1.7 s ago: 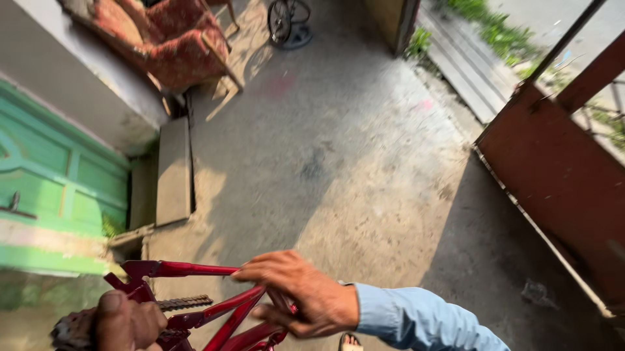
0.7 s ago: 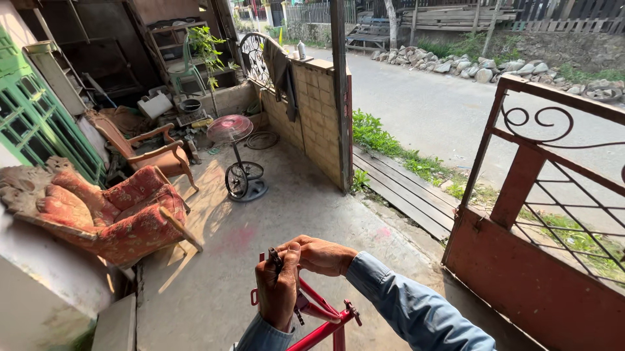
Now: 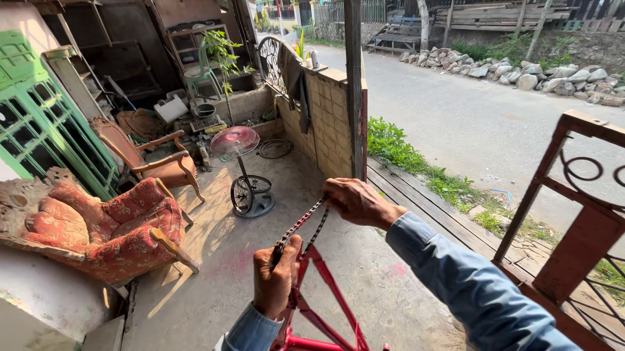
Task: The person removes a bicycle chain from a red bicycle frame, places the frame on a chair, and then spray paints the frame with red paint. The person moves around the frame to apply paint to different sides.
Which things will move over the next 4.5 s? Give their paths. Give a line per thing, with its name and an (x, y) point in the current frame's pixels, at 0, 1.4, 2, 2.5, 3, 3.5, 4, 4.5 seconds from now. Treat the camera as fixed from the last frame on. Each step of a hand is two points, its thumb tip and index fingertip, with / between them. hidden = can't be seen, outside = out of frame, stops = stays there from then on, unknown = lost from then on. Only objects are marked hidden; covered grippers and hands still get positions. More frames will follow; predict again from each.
red bicycle frame: (317, 312) (354, 146) (356, 118) (357, 106) (360, 95) (351, 97) (365, 83) (364, 81)
bicycle chain: (305, 224) (351, 77) (364, 53) (365, 42) (362, 49) (370, 48) (362, 40) (359, 39)
left hand: (293, 238)/(283, 271) (344, 105)/(338, 124) (357, 79)/(353, 98) (357, 71)/(353, 87) (355, 72)/(352, 87) (365, 75)/(362, 91) (359, 68)/(355, 83) (352, 67)/(349, 84)
right hand: (329, 200)/(328, 196) (358, 44)/(360, 43) (369, 24)/(376, 20) (370, 17)/(373, 13) unknown

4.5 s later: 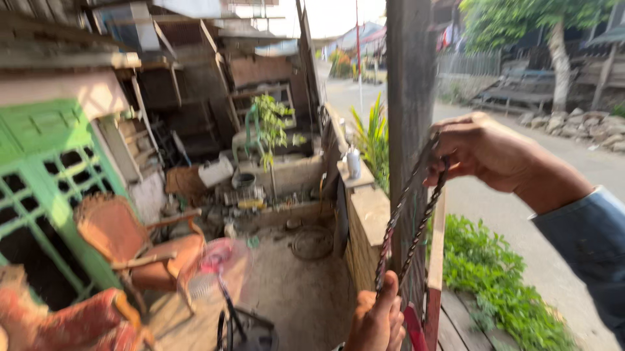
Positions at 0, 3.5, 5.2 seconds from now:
red bicycle frame: (417, 330) outside outside
bicycle chain: (412, 210) (444, 256) (403, 347)
left hand: (388, 275)/(373, 317) outside/(422, 334) outside

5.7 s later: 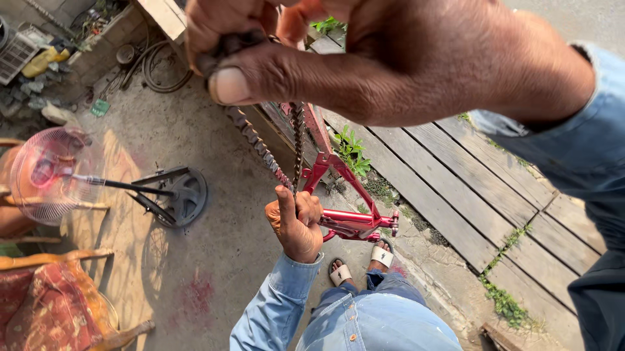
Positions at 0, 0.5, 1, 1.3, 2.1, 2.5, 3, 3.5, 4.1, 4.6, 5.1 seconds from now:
red bicycle frame: (342, 216) (348, 221) (354, 226) (366, 209) (350, 216) (360, 216) (366, 210) (367, 212) (379, 214) (425, 211) (444, 208)
bicycle chain: (278, 146) (280, 211) (331, 175) (319, 184) (262, 193) (274, 196) (287, 198) (304, 202) (309, 203) (320, 212) (343, 217)
left hand: (277, 193)/(298, 222) (275, 194)/(318, 201) (318, 187)/(336, 194) (305, 200)/(327, 201) (228, 209)/(264, 217) (243, 211)/(277, 220) (257, 211)/(291, 219) (281, 218)/(312, 222) (295, 223)/(317, 219) (313, 214)/(328, 218) (335, 209)/(351, 217)
right hand: (272, 86)/(242, 74) (295, 219)/(277, 204) (344, 197)/(322, 167) (418, 183)/(417, 179) (396, 241)/(387, 235) (413, 237)/(402, 241) (422, 223)/(413, 224) (418, 213)/(406, 225) (431, 206)/(421, 225) (462, 198)/(468, 206) (479, 193)/(485, 200)

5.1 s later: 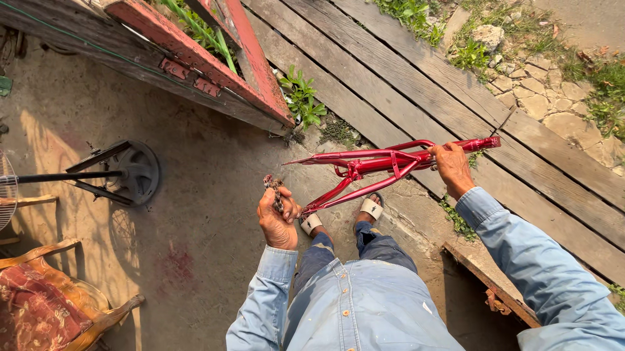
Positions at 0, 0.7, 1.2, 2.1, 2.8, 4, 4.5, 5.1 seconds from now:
red bicycle frame: (386, 164) (364, 176) (356, 179) (269, 224) (116, 308) outside outside (13, 317)
bicycle chain: (276, 193) (268, 218) (268, 231) (191, 275) outside outside outside outside
left hand: (265, 186)/(286, 190) (253, 196)/(273, 204) (248, 206)/(272, 214) (166, 270)/(191, 272) outside outside outside outside
right hand: (424, 138)/(432, 144) (394, 150)/(394, 157) (384, 149)/(383, 154) (295, 180)/(301, 184) (131, 234)/(141, 235) outside/(10, 310) outside/(16, 294) (6, 291)/(23, 289)

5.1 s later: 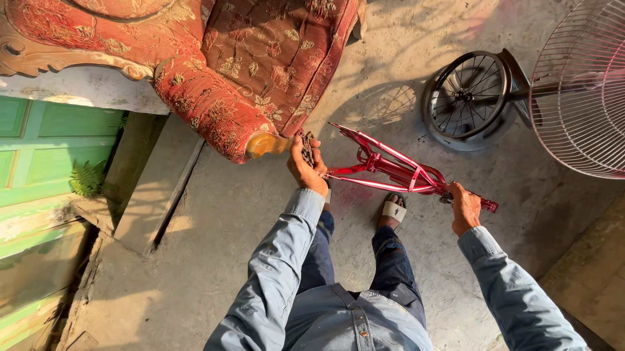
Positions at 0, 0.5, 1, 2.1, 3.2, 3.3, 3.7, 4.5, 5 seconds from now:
red bicycle frame: (398, 174) (375, 183) (356, 198) (330, 187) (325, 182) (326, 181) (336, 183) stops
bicycle chain: (308, 150) (283, 168) (280, 180) (229, 158) (216, 144) stops
left hand: (287, 122)/(315, 133) (264, 144)/(288, 154) (262, 163)/(285, 173) (207, 134)/(234, 141) (221, 121)/(218, 127) (221, 119)/(212, 126) (209, 146)/(200, 155) (273, 222)/(265, 218) (253, 283)/(253, 279)
right hand: (446, 164)/(438, 174) (412, 182)/(407, 184) (381, 199)/(382, 212) (334, 181)/(339, 186) (337, 174)/(338, 183) (342, 177)/(343, 181) (361, 219)/(364, 217) (340, 262)/(356, 255) (317, 312)/(333, 297)

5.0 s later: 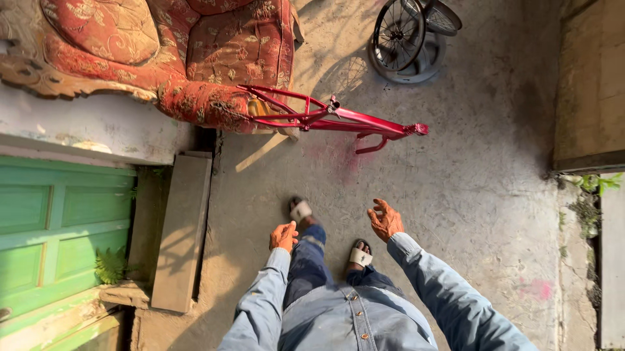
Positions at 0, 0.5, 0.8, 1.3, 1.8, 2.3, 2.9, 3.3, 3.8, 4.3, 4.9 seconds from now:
left hand: (297, 209)/(297, 215) (237, 306)/(239, 302) outside outside outside outside outside (342, 310)/(337, 311) (492, 178)/(479, 179) outside outside
right hand: (363, 204)/(371, 190) (251, 293)/(241, 282) outside outside outside outside outside outside/(453, 334) (574, 141)/(593, 120) outside outside

